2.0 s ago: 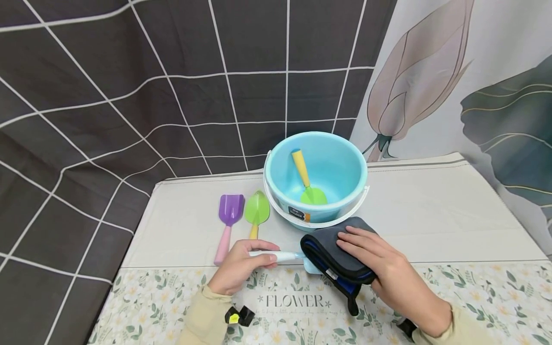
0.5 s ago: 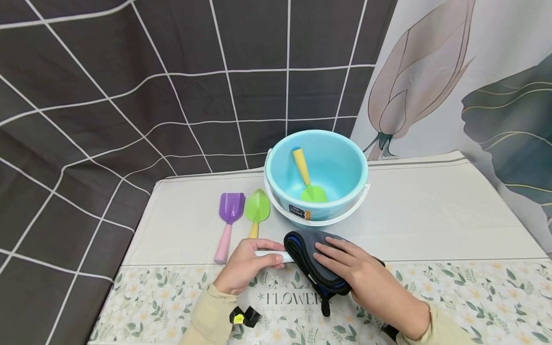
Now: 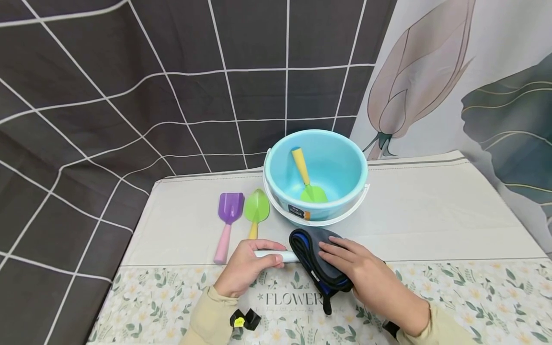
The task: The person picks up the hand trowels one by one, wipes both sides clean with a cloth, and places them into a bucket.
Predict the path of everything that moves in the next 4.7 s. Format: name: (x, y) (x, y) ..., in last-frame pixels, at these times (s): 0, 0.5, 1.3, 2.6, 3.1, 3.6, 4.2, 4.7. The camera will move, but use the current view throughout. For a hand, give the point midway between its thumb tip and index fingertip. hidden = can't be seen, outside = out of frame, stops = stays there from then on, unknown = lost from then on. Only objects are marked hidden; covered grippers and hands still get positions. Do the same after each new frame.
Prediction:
light blue trowel: (292, 257) (296, 254) (294, 251) (286, 250) (280, 248) (264, 248) (240, 219) (254, 164)
folded gray and blue cloth: (323, 259) (327, 258) (332, 257) (343, 256) (346, 256) (350, 255) (365, 253) (364, 254)
left hand: (287, 256) (284, 254) (276, 252) (268, 251) (260, 249) (244, 253) (213, 221) (233, 165)
right hand: (342, 265) (347, 262) (351, 265) (360, 265) (362, 264) (373, 261) (383, 257) (384, 257)

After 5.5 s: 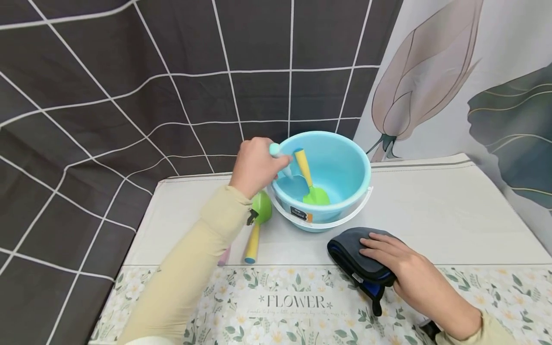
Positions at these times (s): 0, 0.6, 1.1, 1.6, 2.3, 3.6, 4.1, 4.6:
light blue trowel: (289, 172) (294, 183) (301, 178) stops
purple trowel with pink handle: (225, 256) (225, 256) (225, 256) (225, 256) (225, 256) (228, 224) (226, 225) (235, 234)
left hand: (285, 160) (292, 164) (260, 153) (235, 193) (225, 240) (225, 238) (222, 242) (224, 253)
right hand: (387, 261) (387, 261) (387, 261) (390, 258) (396, 259) stops

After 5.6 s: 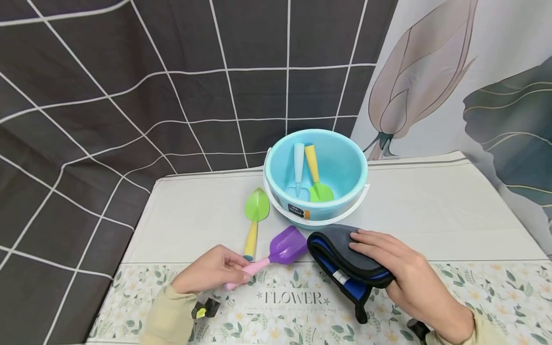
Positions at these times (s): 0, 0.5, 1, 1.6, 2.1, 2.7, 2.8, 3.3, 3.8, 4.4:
purple trowel with pink handle: (269, 260) (291, 266) (289, 266) (286, 267) (284, 263) (283, 263) (283, 264) (287, 264) (291, 262) (291, 262)
folded gray and blue cloth: (348, 259) (339, 259) (330, 257) (326, 259) (326, 260) (328, 260) (328, 260) (332, 260) (338, 260) (344, 260)
left hand: (254, 278) (276, 279) (284, 275) (283, 274) (281, 267) (280, 268) (280, 269) (279, 270) stops
right hand: (382, 259) (366, 256) (343, 255) (332, 268) (323, 273) (329, 270) (326, 268) (328, 269) (335, 263) (346, 262)

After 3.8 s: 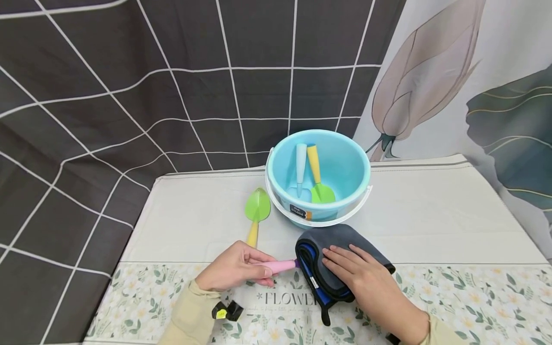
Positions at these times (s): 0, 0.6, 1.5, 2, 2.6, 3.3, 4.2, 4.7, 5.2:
purple trowel with pink handle: (293, 264) (293, 264) (292, 262) (292, 262) (294, 264) (280, 270) (281, 268) stops
folded gray and blue cloth: (340, 262) (346, 262) (356, 258) (361, 250) (345, 259) (323, 266) (325, 266) (327, 266) (330, 265)
right hand: (337, 265) (348, 264) (370, 262) (382, 252) (359, 258) (335, 273) (324, 276) (325, 275) (329, 272)

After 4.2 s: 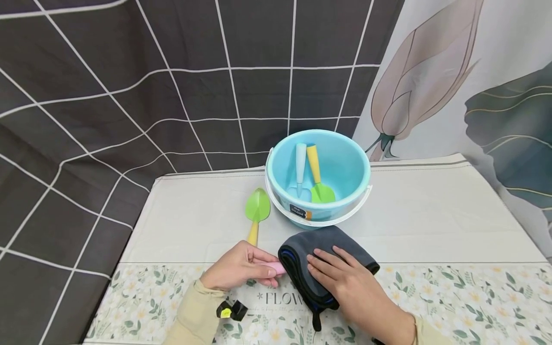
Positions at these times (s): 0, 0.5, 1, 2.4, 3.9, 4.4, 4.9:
purple trowel with pink handle: (281, 268) (282, 268) (284, 267) (288, 264) (298, 264) (290, 264) (284, 260)
folded gray and blue cloth: (325, 265) (327, 266) (331, 264) (352, 258) (352, 253) (330, 258) (323, 265)
left hand: (283, 272) (283, 271) (280, 270) (269, 269) (278, 265) stops
right hand: (324, 276) (325, 275) (329, 272) (374, 260) (372, 239) (342, 251) (330, 275)

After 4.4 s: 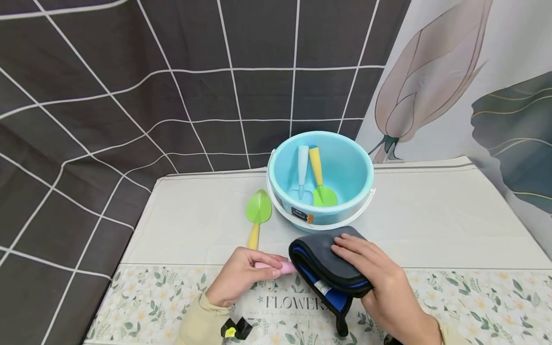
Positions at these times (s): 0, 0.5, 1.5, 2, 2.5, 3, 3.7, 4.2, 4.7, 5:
purple trowel with pink handle: (292, 267) (285, 263) (289, 262) (294, 261) (297, 260) (294, 258) (287, 255) (284, 255) (289, 257) (294, 260)
folded gray and blue cloth: (332, 263) (324, 269) (324, 267) (326, 265) (327, 263) (329, 262) (335, 262) (346, 262) (351, 261) (342, 263)
left hand: (284, 272) (281, 272) (276, 273) (274, 272) (270, 271) (262, 269) (253, 268) (249, 269) (256, 270) (264, 270)
right hand: (344, 256) (332, 280) (337, 271) (343, 271) (345, 271) (349, 270) (357, 266) (371, 266) (375, 249) (360, 248)

